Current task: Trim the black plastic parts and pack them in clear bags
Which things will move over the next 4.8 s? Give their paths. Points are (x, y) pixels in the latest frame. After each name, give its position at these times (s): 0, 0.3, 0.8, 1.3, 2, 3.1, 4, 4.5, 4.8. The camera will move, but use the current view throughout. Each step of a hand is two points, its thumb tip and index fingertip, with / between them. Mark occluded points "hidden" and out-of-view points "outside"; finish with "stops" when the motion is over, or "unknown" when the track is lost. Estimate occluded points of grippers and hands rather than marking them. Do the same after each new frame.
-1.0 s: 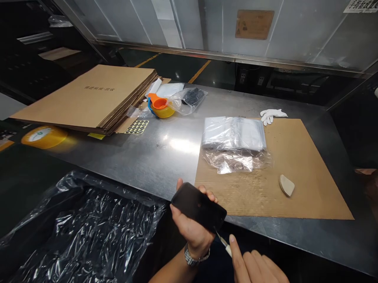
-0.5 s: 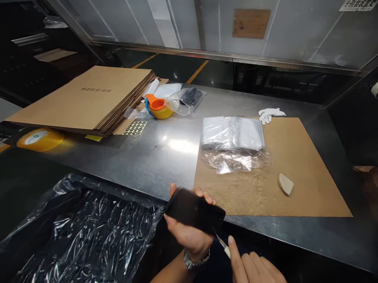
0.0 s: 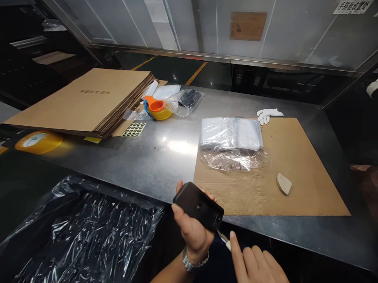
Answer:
black plastic part: (198, 206) (205, 204) (214, 206) (214, 206) (214, 208) (219, 211) (219, 209) (226, 209) (234, 218)
white-handled craft knife: (229, 245) (241, 232) (226, 255) (248, 230) (244, 241) (245, 238) (247, 253) (268, 199) (278, 201)
left hand: (173, 203)/(180, 181) (188, 188)/(194, 175) (201, 189)/(215, 186) (201, 186)/(210, 178) (200, 188)/(207, 176) (208, 187)/(213, 178) (205, 194)/(210, 176) (220, 186)/(233, 193) (230, 192)/(243, 205)
right hand: (244, 250)/(231, 233) (249, 241)/(242, 228) (226, 243)/(217, 232) (246, 237)/(241, 228) (247, 247)/(243, 229) (249, 241)/(253, 253) (238, 237)/(239, 263) (267, 199)/(265, 198) (255, 216)/(250, 207)

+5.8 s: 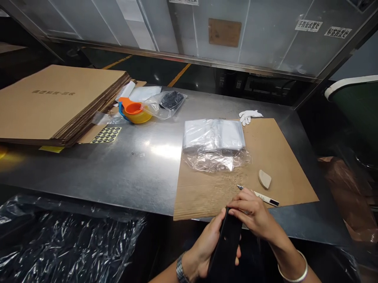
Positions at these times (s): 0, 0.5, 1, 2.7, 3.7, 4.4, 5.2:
black plastic part: (226, 242) (217, 221) (223, 235) (221, 201) (222, 196) (222, 196) (226, 210)
clear plastic bag: hidden hidden hidden hidden (223, 169) (219, 174) (218, 179)
left hand: (223, 209)/(242, 239) (208, 196)/(213, 190) (218, 203)/(236, 221) (214, 182)/(216, 177) (222, 175)/(222, 172) (211, 177)/(216, 173) (212, 190)/(216, 191)
right hand: (229, 212)/(225, 212) (228, 239)/(229, 205) (234, 203)/(227, 204) (234, 199)/(236, 213) (224, 171)/(228, 175) (224, 183)/(223, 180) (234, 210)/(232, 220)

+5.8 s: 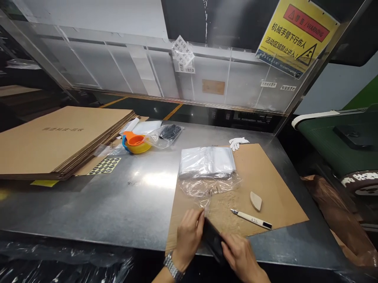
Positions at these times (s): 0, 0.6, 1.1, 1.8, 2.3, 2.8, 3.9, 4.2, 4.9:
black plastic part: (213, 239) (215, 246) (224, 240) (215, 241) (214, 236) (213, 234) hidden hidden (215, 239)
clear plastic bag: (205, 205) (214, 211) (216, 208) (220, 218) (207, 211) (209, 206) hidden hidden (215, 229)
left hand: (206, 218)/(210, 215) (199, 207)/(201, 205) (207, 216)/(211, 215) (206, 213)/(208, 219) (211, 231)/(216, 225) (205, 222)/(207, 223) unknown
right hand: (225, 242)/(218, 236) (229, 248)/(222, 243) (232, 239)/(227, 240) (228, 241)/(221, 233) (225, 240)/(219, 231) (222, 237)/(219, 232) unknown

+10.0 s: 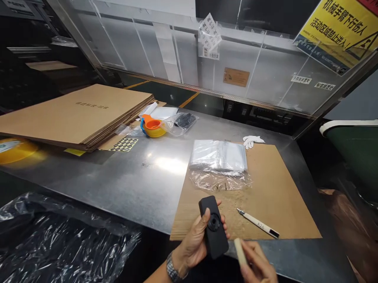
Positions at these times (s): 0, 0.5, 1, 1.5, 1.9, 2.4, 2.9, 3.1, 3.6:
white-handled craft knife: (258, 223) (258, 223) (258, 223) (258, 223) (258, 223) (258, 223) (258, 223) (252, 218) (234, 243)
black plastic part: (213, 226) (218, 258) (220, 236) (204, 230) (216, 241) (221, 258) (220, 260) (211, 241) (204, 223)
beige wedge-shaped polishing pad: hidden (232, 224) (216, 260) (227, 247) (246, 225) (262, 205) stops
left hand: (210, 210)/(220, 204) (215, 217)/(238, 257) (218, 213)/(232, 227) (206, 211)/(215, 220) (224, 237)/(221, 225) (229, 266)/(234, 242) (227, 251)/(235, 243) (209, 216)/(224, 224) (193, 203)/(209, 203)

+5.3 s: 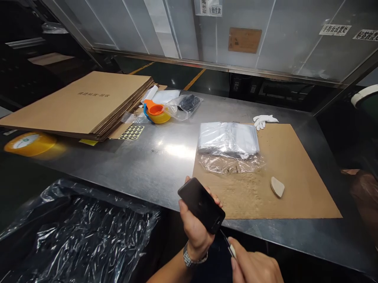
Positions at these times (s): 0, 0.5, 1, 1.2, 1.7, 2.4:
white-handled craft knife: hidden hidden (227, 248) (238, 235) (239, 240) (239, 239)
black plastic part: (201, 205) (194, 212) (200, 208) (202, 206) (209, 208) (210, 210)
left hand: (183, 196)/(190, 177) (171, 210)/(175, 186) (180, 204)/(184, 183) (186, 197)/(192, 180) (194, 192)/(206, 181) (197, 193)/(205, 181)

